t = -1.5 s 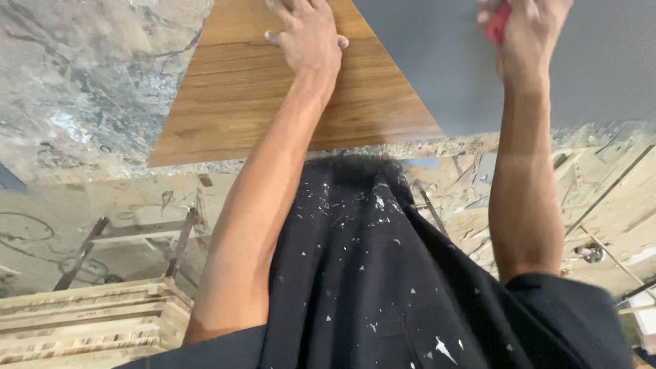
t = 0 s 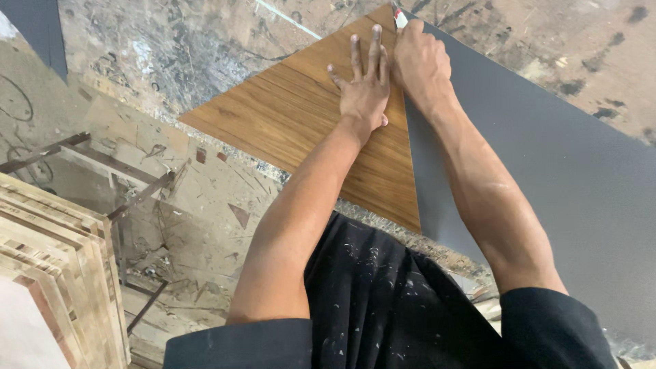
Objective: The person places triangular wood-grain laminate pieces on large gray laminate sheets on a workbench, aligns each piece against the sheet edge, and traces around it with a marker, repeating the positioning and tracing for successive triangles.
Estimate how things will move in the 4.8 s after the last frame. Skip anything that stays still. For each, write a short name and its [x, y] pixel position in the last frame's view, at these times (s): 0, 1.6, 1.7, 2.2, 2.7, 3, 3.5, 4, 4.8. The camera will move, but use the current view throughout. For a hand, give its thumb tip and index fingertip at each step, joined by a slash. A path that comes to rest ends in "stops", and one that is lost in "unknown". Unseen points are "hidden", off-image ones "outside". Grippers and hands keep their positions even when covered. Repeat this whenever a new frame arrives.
wood-grain laminate triangle: [328, 118] hidden [319, 129] [330, 153] [335, 148] [329, 99] [342, 110] [325, 112] [336, 86]
white and red cutting knife: [401, 21] [425, 165] [427, 162] [421, 181] [427, 226] [426, 201] [416, 209] [412, 204] [428, 185]
right hand: [400, 38]/[416, 40] [421, 174]/[430, 182] [422, 170]/[431, 177] [418, 190]/[428, 193] [427, 237]/[437, 230] [419, 210]/[430, 198] [413, 216]/[431, 202] [411, 213]/[422, 205] [422, 199]/[426, 185]

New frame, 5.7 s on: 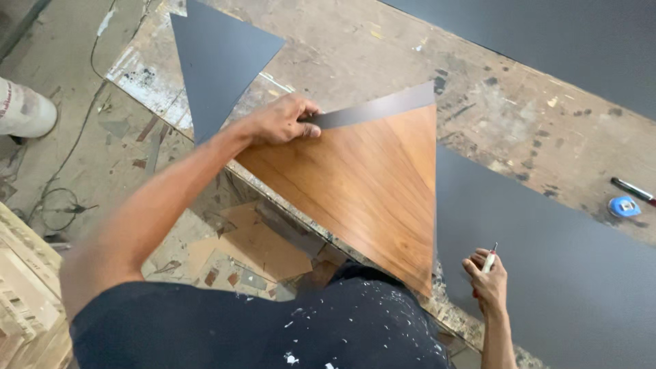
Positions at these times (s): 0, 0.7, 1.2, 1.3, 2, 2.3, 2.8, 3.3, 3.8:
wood-grain laminate triangle: [364, 184] [324, 193] [450, 206] [528, 202] [480, 260] [485, 244] [449, 253] [451, 249] [480, 262]
white and red cutting knife: [489, 262] [424, 219] [523, 304] [544, 333] [472, 318] [470, 312] outside [418, 349] [428, 354]
gray laminate triangle: [384, 106] [305, 88] [261, 94] [264, 101] stops
left hand: [322, 136]/[317, 130] [238, 67]/[243, 56] [301, 101]/[295, 80] [331, 131]/[328, 126] [423, 183]/[428, 173] [423, 172]/[426, 153] [374, 178]/[379, 173] [363, 171]/[377, 173] [388, 183]/[391, 175]
right hand: [464, 261]/[475, 251] [411, 222]/[410, 221] [506, 290]/[508, 287] [531, 312]/[541, 314] [463, 306]/[473, 306] [458, 306]/[482, 305] [441, 350]/[440, 352] [430, 338]/[433, 346] [452, 346]/[447, 347]

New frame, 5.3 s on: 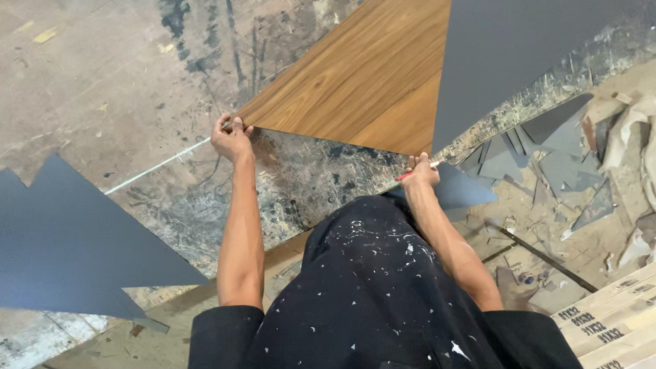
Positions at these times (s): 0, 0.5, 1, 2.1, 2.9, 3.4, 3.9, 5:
wood-grain laminate triangle: [374, 82] [376, 76] [378, 73] [362, 78] [359, 73] [358, 84] [355, 83] [366, 77]
white and red cutting knife: [420, 170] [420, 170] [421, 168] [410, 172] [405, 171] [390, 179] [391, 197] outside
left hand: [236, 112]/[227, 107] [234, 119]/[231, 106] [237, 116]/[236, 106] [228, 110]/[227, 107] [222, 109]/[216, 105] [374, 60]/[373, 24] [390, 69]/[405, 1] [409, 76]/[417, 2]
right hand: [426, 149]/[428, 153] [425, 147]/[423, 151] [421, 149]/[424, 152] [412, 156]/[425, 158] [409, 152]/[413, 158] [391, 161]/[393, 167] [390, 185]/[395, 185] outside

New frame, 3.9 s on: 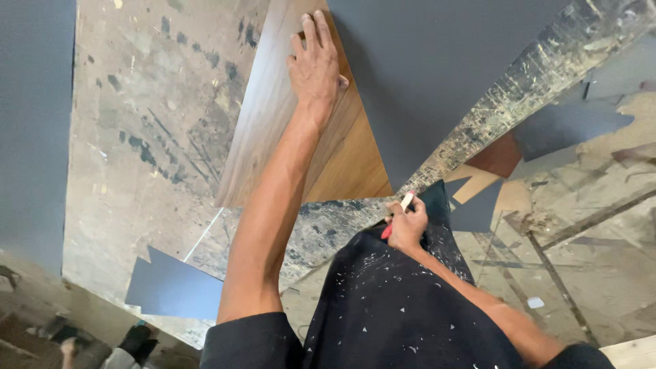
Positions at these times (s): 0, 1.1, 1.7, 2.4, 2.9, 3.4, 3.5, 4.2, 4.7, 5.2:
wood-grain laminate triangle: [302, 128] [311, 117] [312, 120] hidden hidden [303, 141] [301, 125] [308, 103] [305, 106] [299, 109]
white and red cutting knife: [403, 208] outside outside [387, 93] [411, 188] [424, 199] [411, 193] [381, 176] [376, 184] [366, 190]
left hand: [342, 84]/[314, 12] [361, 89]/outside [366, 88]/outside unknown
right hand: [397, 197]/[408, 191] outside outside [386, 108]/[400, 109] [409, 203]/[420, 206] [421, 209]/[427, 205] [414, 201]/[415, 192] [395, 178]/[392, 156] [389, 189]/[386, 163] [382, 191]/[383, 168]

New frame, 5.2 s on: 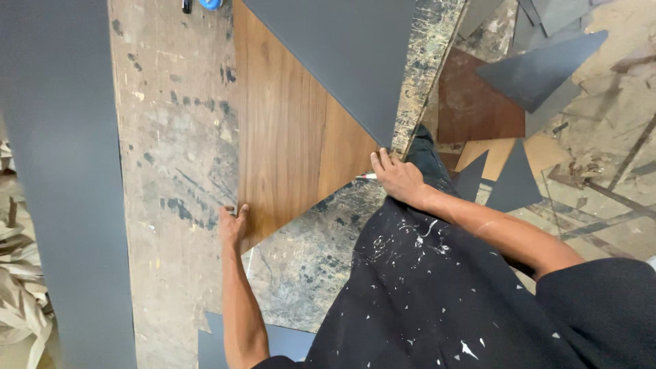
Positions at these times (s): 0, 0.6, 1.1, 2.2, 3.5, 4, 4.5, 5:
wood-grain laminate triangle: [289, 133] [272, 149] [271, 157] [282, 158] [184, 271] outside outside [330, 43]
white and red cutting knife: [370, 176] [362, 157] [364, 156] [368, 88] [203, 178] outside outside outside
large gray laminate sheet: [343, 46] [343, 46] [343, 46] [343, 46] [343, 46] [343, 46] [343, 46] outside
gray laminate triangle: hidden hidden hidden [218, 173] [271, 291] stops
left hand: [248, 202]/[234, 208] [219, 217]/[219, 233] [214, 216]/[220, 232] [295, 272]/[283, 268] [171, 274]/[101, 292] [312, 71]/[287, 88] [356, 99]/[343, 117] [341, 153]/[335, 154]
right hand: [385, 172]/[376, 150] [378, 156]/[372, 141] [379, 161]/[370, 144] [362, 102]/[359, 99] [207, 184]/[185, 174] outside outside outside

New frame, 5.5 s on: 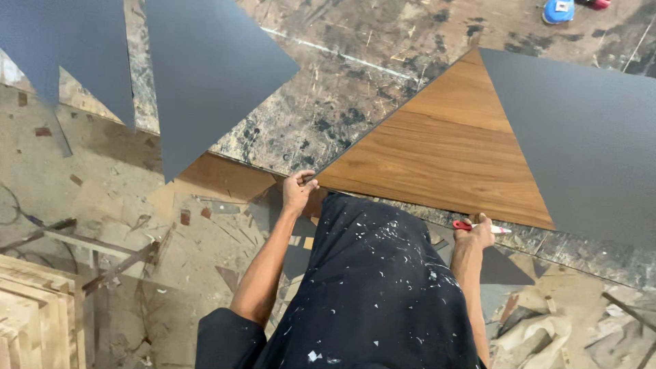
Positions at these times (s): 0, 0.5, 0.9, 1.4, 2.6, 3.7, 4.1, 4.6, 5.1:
wood-grain laminate triangle: [451, 154] [446, 154] [445, 154] [446, 157] [443, 154] [407, 149] [394, 151] stops
white and red cutting knife: [480, 228] [482, 230] [482, 231] [484, 236] [485, 234] [430, 227] [422, 230] [486, 142] [440, 77]
large gray laminate sheet: [584, 149] [622, 149] [608, 136] [608, 132] [584, 152] stops
left hand: [318, 179]/[316, 169] [318, 177]/[316, 175] [318, 180]/[318, 178] [321, 187]/[320, 185] [311, 191]/[315, 181] [388, 138]/[388, 114] [434, 130]/[426, 78] [439, 135]/[430, 77] [439, 138]/[432, 80]
right hand: [484, 211]/[488, 213] [490, 208]/[489, 211] [493, 206]/[489, 209] [493, 210]/[490, 212] [494, 209]/[490, 213] [431, 207]/[430, 211] [420, 215]/[422, 220] [485, 145]/[476, 147] [441, 84]/[448, 92]

